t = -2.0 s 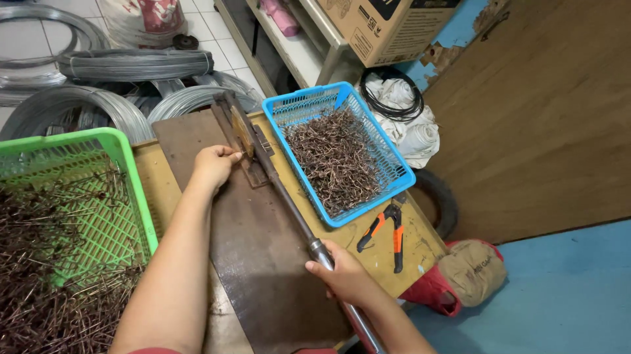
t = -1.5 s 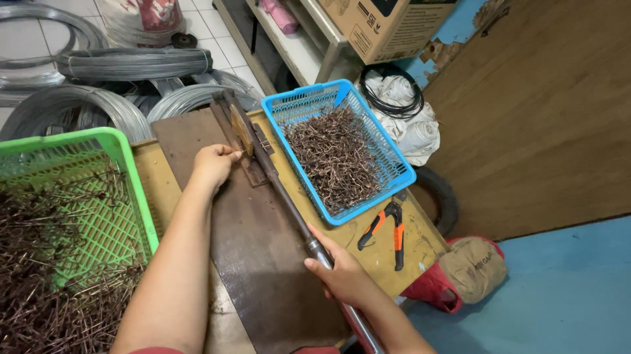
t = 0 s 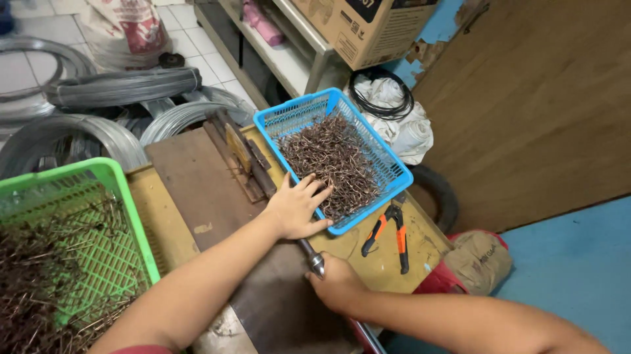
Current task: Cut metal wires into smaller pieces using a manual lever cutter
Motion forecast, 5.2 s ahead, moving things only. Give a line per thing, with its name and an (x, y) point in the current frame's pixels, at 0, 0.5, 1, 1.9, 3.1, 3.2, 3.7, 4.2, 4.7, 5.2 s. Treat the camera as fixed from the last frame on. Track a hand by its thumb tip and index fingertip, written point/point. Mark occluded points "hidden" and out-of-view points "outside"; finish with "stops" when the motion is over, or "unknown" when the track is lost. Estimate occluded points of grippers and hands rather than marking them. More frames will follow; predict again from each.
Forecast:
small bunch of copper wire pieces: (235, 169) (235, 169) (235, 169) (231, 171) (216, 210) (237, 177) (185, 177) (125, 201) hidden hidden
left hand: (334, 222)/(334, 185) (333, 224)/(335, 183) (333, 222)/(333, 179) (229, 170)/(226, 170) (217, 217)/(219, 221) (238, 172)/(243, 165) (181, 169)/(184, 173) (147, 211)/(124, 191) (152, 301)/(144, 291) (130, 310)/(127, 301)
right hand: (309, 273)/(317, 275) (315, 274)/(321, 276) (312, 272)/(315, 273) (299, 275)/(308, 236) (312, 273)/(315, 230) (312, 276)/(314, 235) (311, 277)/(306, 237) stops

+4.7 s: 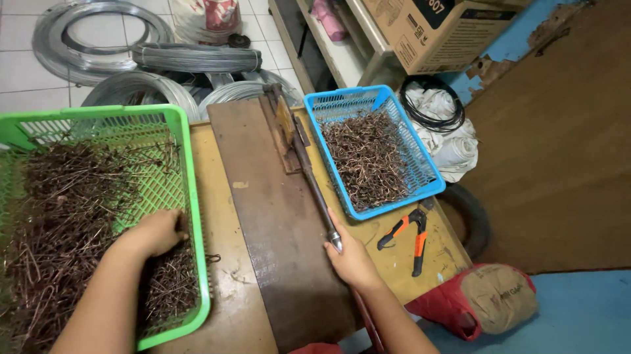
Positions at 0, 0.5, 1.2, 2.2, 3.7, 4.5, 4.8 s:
small bunch of copper wire pieces: hidden hidden (178, 230) (168, 181) (144, 182) (162, 177) (171, 178)
left hand: (185, 234)/(181, 225) (167, 236)/(166, 228) (174, 240)/(179, 237) (165, 181)/(169, 170) (129, 177)/(135, 175) (159, 168)/(168, 171) (167, 183)/(170, 170)

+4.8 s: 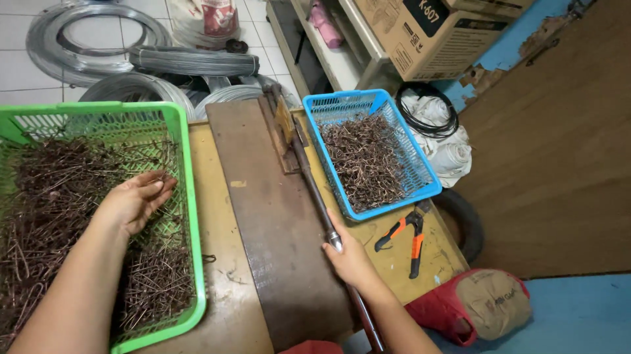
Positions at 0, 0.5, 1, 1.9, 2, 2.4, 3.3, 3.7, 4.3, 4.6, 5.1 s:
long metal cutter lever: (327, 224) (327, 225) (330, 227) (343, 205) (342, 205) (339, 210) (332, 222) stops
small bunch of copper wire pieces: (165, 180) (157, 171) (220, 160) (258, 151) (259, 151) (271, 146) (277, 147) (279, 143) (280, 144) (281, 143) (285, 141)
left hand: (160, 185)/(163, 172) (151, 172)/(152, 168) (216, 155)/(220, 153) (252, 145)/(256, 148) (253, 146)/(257, 148) (268, 140)/(269, 142) (275, 141)/(271, 143) (279, 143)/(277, 136) (280, 143)/(277, 138) (280, 143)/(278, 138) (369, 196)/(369, 162)
right hand: (326, 246)/(329, 209) (326, 246)/(328, 209) (327, 252)/(331, 207) (344, 228)/(340, 190) (342, 231)/(338, 192) (340, 236)/(337, 198) (329, 246)/(332, 210) (329, 246)/(335, 212) (325, 246)/(332, 214) (327, 245)/(332, 212) (319, 245)/(329, 221)

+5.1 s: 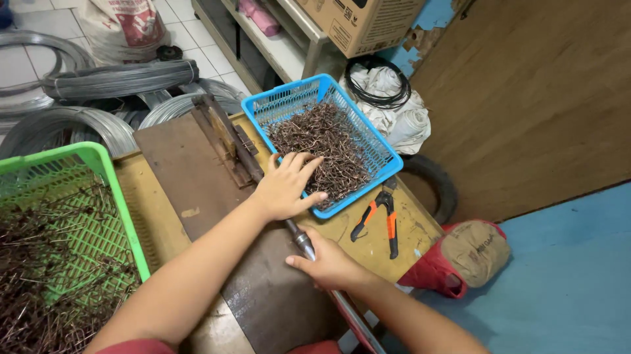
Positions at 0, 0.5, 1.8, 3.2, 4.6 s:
long metal cutter lever: (294, 229) (294, 230) (296, 233) (295, 233) (304, 220)
left hand: (327, 195)/(321, 158) (330, 199)/(324, 162) (328, 198)/(322, 164) (219, 157)/(218, 154) (217, 157)/(221, 157)
right hand: (287, 258)/(294, 229) (292, 259)/(304, 252) (305, 257)/(305, 253) (293, 257)/(304, 249) (308, 246)/(306, 211)

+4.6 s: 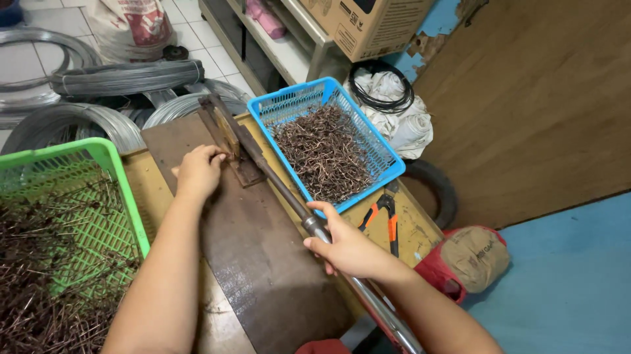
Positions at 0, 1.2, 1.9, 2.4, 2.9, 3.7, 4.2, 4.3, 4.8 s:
long metal cutter lever: (307, 217) (301, 230) (295, 229) (297, 227) (296, 227) (296, 226) (297, 227) (297, 227) (303, 209)
small bunch of copper wire pieces: (227, 155) (181, 143) hidden hidden hidden hidden hidden hidden hidden
small bunch of copper wire pieces: hidden hidden hidden hidden (131, 254) (116, 233) (85, 214) (88, 209) (189, 165)
left hand: (222, 155)/(226, 155) (179, 135)/(190, 140) (124, 185)/(94, 172) (101, 267)/(128, 254) (127, 261)/(132, 258) (109, 238)/(118, 232) (74, 215)/(81, 203) (73, 207)/(76, 200) (183, 160)/(183, 157)
right hand: (310, 243)/(308, 209) (302, 258)/(304, 231) (293, 252)/(293, 215) (297, 251)/(296, 214) (296, 253)/(294, 212) (295, 251)/(293, 211) (296, 251)/(294, 211) (296, 251)/(294, 211) (307, 240)/(301, 193)

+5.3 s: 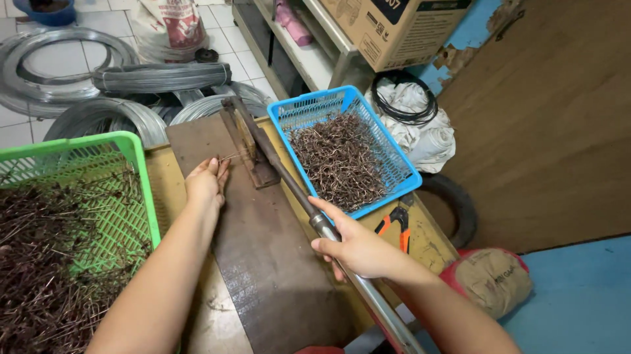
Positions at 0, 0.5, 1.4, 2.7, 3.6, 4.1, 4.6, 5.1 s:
long metal cutter lever: (315, 215) (307, 224) (306, 235) stops
small bunch of copper wire pieces: (227, 158) (243, 156) (247, 155) (250, 157) (250, 157) (247, 157) stops
left hand: (214, 159)/(210, 159) (238, 155)/(231, 153) (241, 154)/(239, 152) (335, 208)/(335, 175) (331, 206)/(335, 174) (254, 159)/(251, 149) (241, 156)/(240, 154) (239, 155)/(239, 150)
right hand: (317, 246)/(308, 199) (309, 254)/(305, 208) (303, 256)/(305, 220) (299, 256)/(305, 257) (306, 250)/(311, 254) (300, 255)/(305, 257) (298, 258)/(309, 238) (298, 256)/(309, 243)

